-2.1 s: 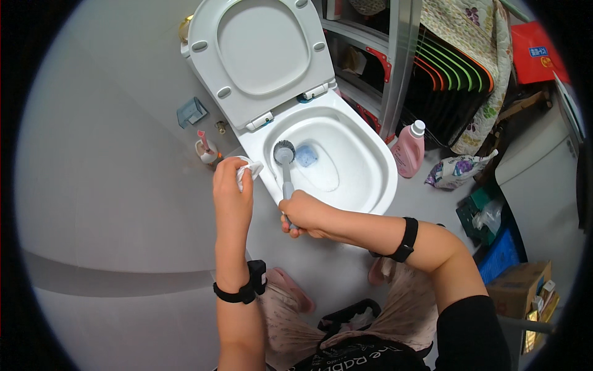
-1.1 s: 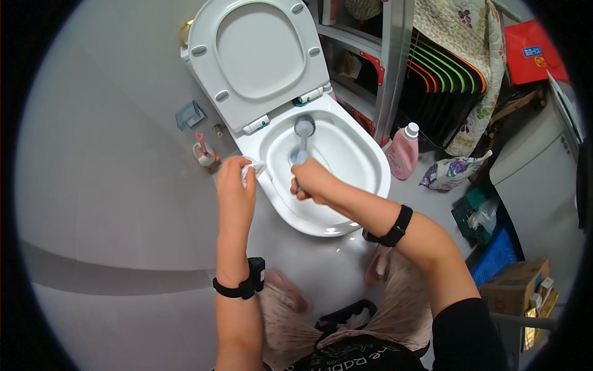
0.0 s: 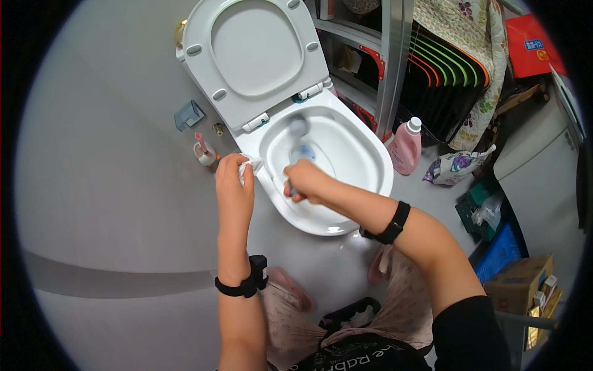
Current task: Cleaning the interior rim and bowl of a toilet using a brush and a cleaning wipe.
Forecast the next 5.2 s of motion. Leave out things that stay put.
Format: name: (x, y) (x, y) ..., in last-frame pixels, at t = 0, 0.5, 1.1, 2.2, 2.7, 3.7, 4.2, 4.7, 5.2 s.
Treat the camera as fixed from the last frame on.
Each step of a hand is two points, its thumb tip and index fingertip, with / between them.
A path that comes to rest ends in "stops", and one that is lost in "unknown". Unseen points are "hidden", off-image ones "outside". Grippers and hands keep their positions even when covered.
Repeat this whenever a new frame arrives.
gray toilet brush: (296, 148) (303, 138) (290, 156) (283, 168) (298, 170) (297, 168) (287, 189) (302, 184) (317, 186)
left hand: (249, 166)/(246, 161) (243, 169)/(239, 164) (238, 171)/(234, 166) (248, 169)/(244, 164) (239, 164)/(235, 160) (243, 163)/(236, 158) (247, 163)/(241, 158) (252, 157)/(247, 152) (250, 161)/(245, 157)
right hand: (281, 173)/(282, 184) (293, 148)/(292, 153) (285, 173)/(286, 178) (293, 188)/(297, 192) (298, 195)/(299, 197) (301, 168)/(301, 172) (297, 215)/(303, 224) (319, 209)/(329, 215) (334, 200)/(335, 191)

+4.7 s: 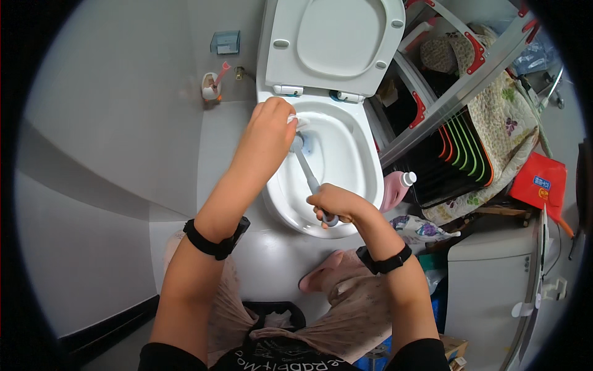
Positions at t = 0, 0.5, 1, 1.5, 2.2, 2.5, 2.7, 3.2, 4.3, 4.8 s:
gray toilet brush: (308, 172) (322, 181) (329, 168) (329, 178) (345, 168) (348, 203) (354, 204) (327, 199) (347, 187) (335, 173)
crumpled white wipe: (294, 119) (288, 121) (284, 120) (278, 121) (288, 137) (289, 135) (287, 134) (294, 131) (287, 114) (300, 117)
left hand: (292, 120)/(292, 112) (288, 122)/(286, 115) (283, 122)/(281, 114) (277, 122)/(275, 115) (290, 134)/(288, 130) (293, 131)/(291, 126) (291, 130)/(288, 125) (297, 125)/(294, 119) (287, 113)/(284, 105) (296, 114)/(292, 109)
right hand: (310, 202)/(316, 213) (334, 202)/(333, 194) (333, 163)/(336, 158) (339, 168)/(338, 168) (345, 178)/(345, 165) (361, 227)/(358, 211) (371, 228)/(375, 214) (360, 227)/(352, 214) (382, 213)/(381, 206) (364, 197)/(364, 186)

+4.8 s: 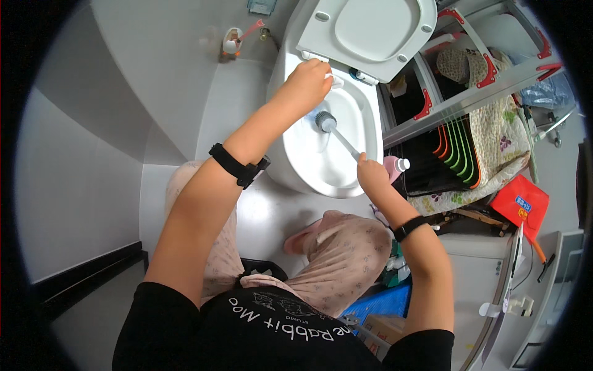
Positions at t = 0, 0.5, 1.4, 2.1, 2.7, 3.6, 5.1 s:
gray toilet brush: (342, 140) (365, 136) (377, 169) (359, 133) (369, 127) (376, 151) (334, 159)
left hand: (330, 75)/(326, 71) (325, 69)/(321, 66) (325, 69)/(321, 66) (324, 66)/(322, 61) (330, 70)/(328, 70) (334, 74)/(331, 71) (326, 71)/(324, 67)
right hand: (364, 167)/(366, 157) (390, 174)/(391, 162) (409, 206)/(410, 194) (384, 166)/(385, 150) (393, 166)/(397, 150) (406, 189)/(406, 172) (365, 188)/(361, 173)

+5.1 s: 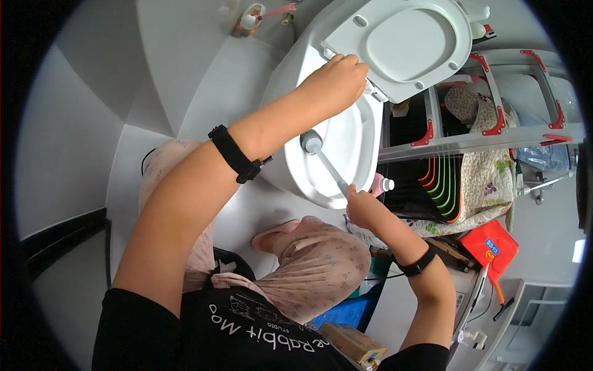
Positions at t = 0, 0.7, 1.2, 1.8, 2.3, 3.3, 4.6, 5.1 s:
gray toilet brush: (330, 167) (332, 185) (336, 156) (369, 134) (376, 151) (372, 138) (358, 122) (345, 144)
crumpled white wipe: (369, 85) (374, 89) (363, 59) (364, 62) (363, 59) (365, 71) (357, 66) (338, 64)
left hand: (360, 80)/(358, 75) (365, 82)/(363, 80) (357, 55)/(355, 49) (359, 60)/(356, 55) (356, 55)/(353, 52) (359, 68)/(357, 62) (357, 66)/(357, 60) (343, 61)/(344, 57)
right hand: (355, 203)/(353, 187) (355, 237)/(361, 223) (354, 196)/(360, 192) (377, 168)/(376, 160) (387, 187)/(385, 180) (383, 170)/(383, 162) (363, 153)/(362, 151) (352, 145)/(348, 148)

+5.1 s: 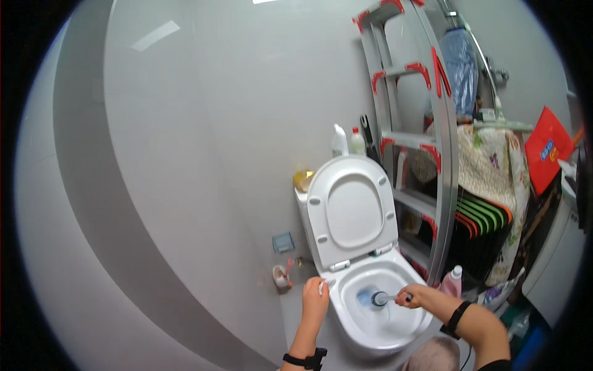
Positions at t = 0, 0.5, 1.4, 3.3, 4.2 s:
gray toilet brush: (391, 298) (374, 294) (367, 310) (396, 293) (376, 301)
crumpled white wipe: (324, 286) (341, 282) (345, 286) (324, 284) (325, 282)
left hand: (325, 282)/(323, 280) (341, 281)/(339, 279) (346, 284)/(344, 281) (326, 281)/(326, 279) (325, 279)/(325, 278)
right hand: (396, 293)/(395, 297) (380, 295)/(385, 296) (388, 338)/(386, 333) (424, 307)/(419, 295) (391, 311)/(391, 308)

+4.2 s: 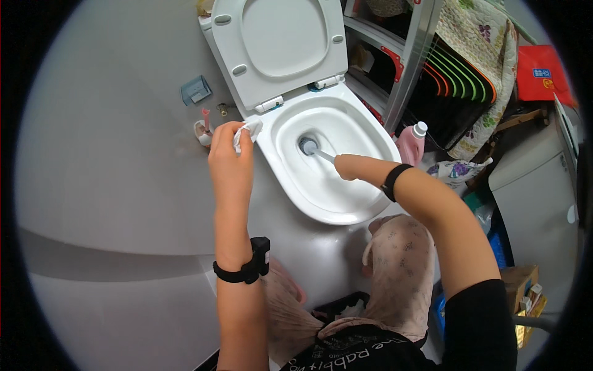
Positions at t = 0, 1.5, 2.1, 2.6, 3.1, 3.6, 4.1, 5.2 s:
gray toilet brush: (322, 154) (369, 156) (344, 135) (319, 146) (350, 128) (334, 169) (337, 180) (356, 196)
crumpled white wipe: (245, 134) (250, 129) (235, 131) (249, 132) (249, 132) (266, 134) (254, 135) (261, 132)
left hand: (244, 129)/(243, 127) (249, 127)/(248, 125) (233, 129)/(232, 125) (250, 129)/(249, 125) (249, 128)/(248, 125) (266, 130)/(264, 126) (257, 131)/(255, 128) (260, 132)/(255, 127)
right hand: (343, 168)/(342, 164) (412, 175)/(405, 159) (383, 151)/(376, 140) (370, 168)/(358, 153) (388, 158)/(382, 143) (390, 187)/(375, 170) (401, 195)/(383, 179) (420, 216)/(404, 194)

